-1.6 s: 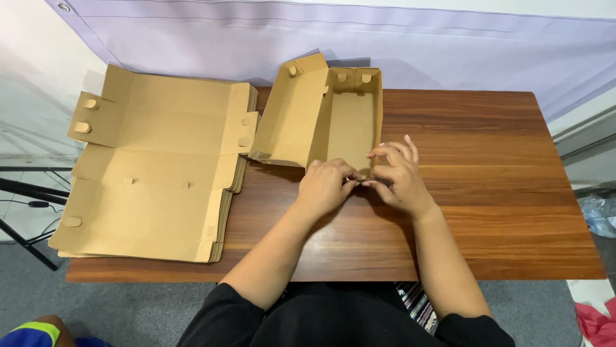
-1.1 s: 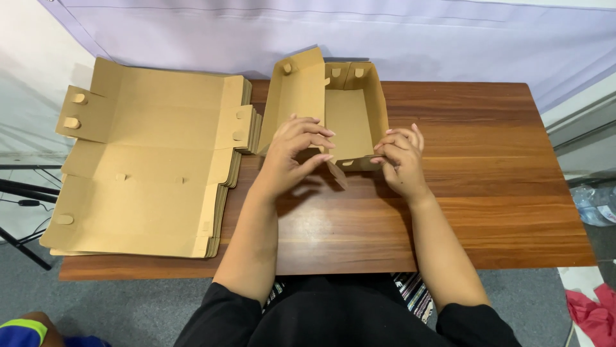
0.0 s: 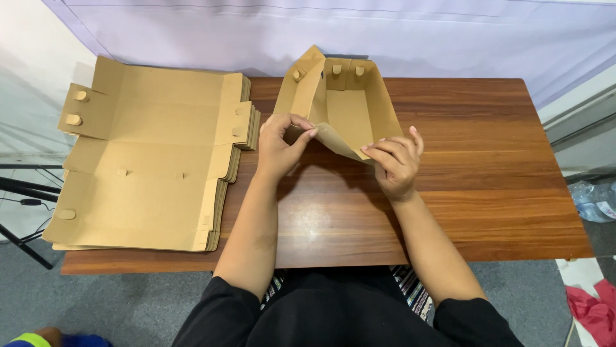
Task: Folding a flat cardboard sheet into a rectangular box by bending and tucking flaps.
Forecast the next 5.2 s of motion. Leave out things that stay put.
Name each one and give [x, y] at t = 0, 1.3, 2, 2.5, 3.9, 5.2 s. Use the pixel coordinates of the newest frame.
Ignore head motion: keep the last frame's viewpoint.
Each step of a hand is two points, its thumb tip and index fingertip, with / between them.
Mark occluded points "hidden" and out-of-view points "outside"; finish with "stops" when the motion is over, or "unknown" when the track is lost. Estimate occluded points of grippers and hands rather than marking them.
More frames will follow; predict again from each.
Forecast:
brown cardboard folding box: [335, 110] [330, 111] [333, 111] [333, 111] [341, 114] [371, 115]
left hand: [316, 134]/[309, 130] [340, 154]/[337, 150] [340, 154]/[336, 150] [342, 156]/[338, 153] [310, 176]/[311, 152] [338, 157]/[336, 151]
right hand: [371, 149]/[364, 152] [345, 160]/[344, 162] [349, 161]/[346, 164] [346, 158]/[347, 162] [360, 157]/[369, 160] [350, 164]/[353, 169]

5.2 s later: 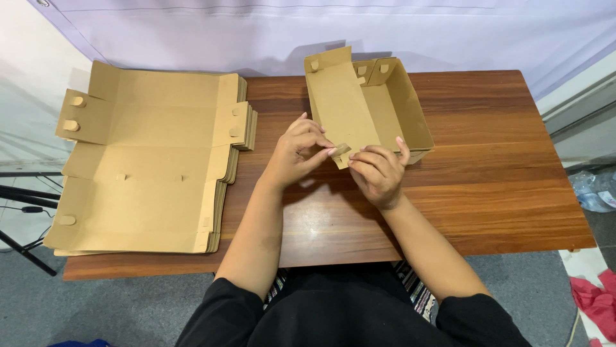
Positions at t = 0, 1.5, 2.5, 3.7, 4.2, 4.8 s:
brown cardboard folding box: [366, 110] [364, 111] [360, 109] [361, 106] [365, 103] [354, 103]
left hand: [334, 154]/[332, 147] [341, 161]/[337, 158] [351, 170]/[347, 163] [353, 168]/[346, 160] [353, 161]/[349, 159] [352, 159]/[346, 155]
right hand: [346, 161]/[349, 165] [346, 159]/[345, 166] [353, 169]/[354, 160] [351, 160]/[355, 160] [356, 156]/[360, 159] [360, 162]/[361, 152]

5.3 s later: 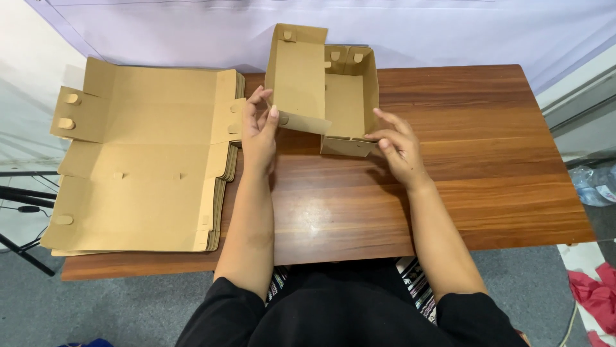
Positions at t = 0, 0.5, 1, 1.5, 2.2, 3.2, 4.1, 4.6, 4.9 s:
brown cardboard folding box: [327, 94] [334, 106] [338, 110] [351, 109] [358, 131] [365, 134] [361, 136] [357, 134] [353, 132]
left hand: [274, 110]/[267, 93] [277, 116]/[269, 94] [304, 127]/[290, 91] [320, 150]/[327, 113] [318, 145]/[312, 112] [315, 138]/[314, 108] [294, 137]/[298, 109] [291, 139]/[298, 108] [286, 147]/[299, 111]
right hand: [383, 139]/[367, 135] [350, 171]/[349, 160] [333, 170]/[333, 166] [333, 168]/[333, 155] [414, 117]/[423, 108] [433, 113]/[427, 114] [421, 120]/[424, 106] [413, 130]/[416, 101] [409, 147]/[412, 106]

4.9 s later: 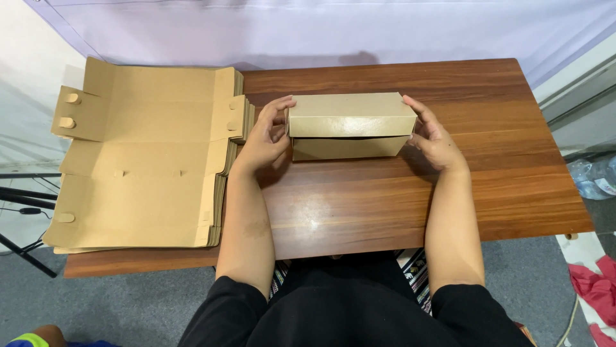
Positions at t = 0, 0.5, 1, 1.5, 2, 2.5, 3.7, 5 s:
brown cardboard folding box: [350, 124] [347, 123] [346, 122] [345, 123] [331, 121] [300, 139] [317, 152] [329, 150]
left hand: [284, 141]/[296, 104] [279, 150]/[296, 109] [287, 147]/[294, 112] [297, 135]/[292, 118] [293, 114]/[258, 97] [274, 113]/[253, 95] [302, 124]/[292, 97] [311, 122]/[296, 93]
right hand: [407, 139]/[408, 98] [404, 147]/[401, 105] [395, 144]/[401, 105] [403, 127]/[398, 118] [373, 149]/[385, 106] [346, 165]/[335, 145] [348, 145]/[348, 117] [356, 146]/[355, 116]

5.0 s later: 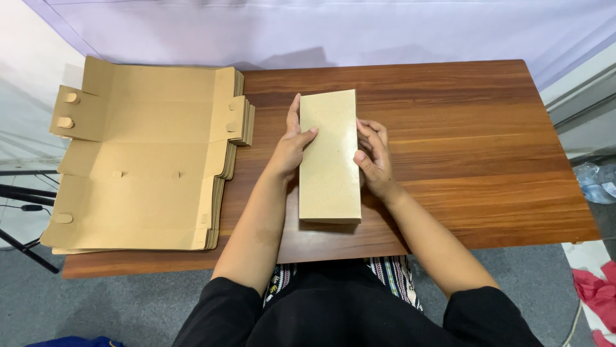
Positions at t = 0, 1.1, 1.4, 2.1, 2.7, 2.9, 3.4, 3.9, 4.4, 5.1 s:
brown cardboard folding box: [329, 156] [342, 144] [346, 139] [326, 113] [335, 117] [340, 120] [342, 125] [352, 127] [352, 124] [346, 114]
left hand: [311, 128]/[296, 97] [336, 149]/[305, 96] [337, 188]/[334, 112] [323, 135]/[308, 114] [316, 123]/[299, 102] [284, 116]/[274, 97] [290, 124]/[276, 98] [291, 116]/[294, 112] [303, 119]/[303, 119] [330, 131]/[315, 117]
right hand: [357, 154]/[356, 122] [366, 135]/[365, 109] [374, 129]/[367, 111] [372, 136]/[398, 100] [377, 129]/[392, 101] [384, 133]/[401, 94] [380, 133]/[396, 97] [406, 115]/[406, 99] [401, 117]/[417, 114] [374, 135]/[378, 120]

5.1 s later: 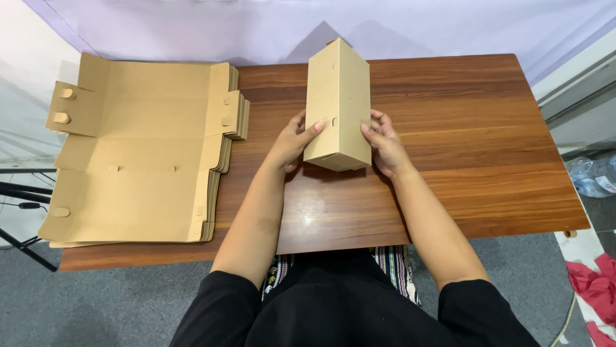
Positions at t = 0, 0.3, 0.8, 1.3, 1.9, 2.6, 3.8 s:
brown cardboard folding box: [338, 106] [338, 109] [330, 132] [339, 99] [343, 93] [439, 41] [494, 39]
left hand: [322, 122]/[308, 110] [322, 139]/[314, 120] [301, 110]/[308, 111] [308, 117]/[306, 100] [285, 92]/[294, 82] [301, 98]/[303, 87] [300, 101]/[304, 92]
right hand: [366, 127]/[370, 113] [367, 131]/[364, 108] [368, 131]/[353, 119] [372, 122]/[367, 104] [335, 133]/[341, 101] [418, 67]/[437, 41] [478, 59]/[496, 40]

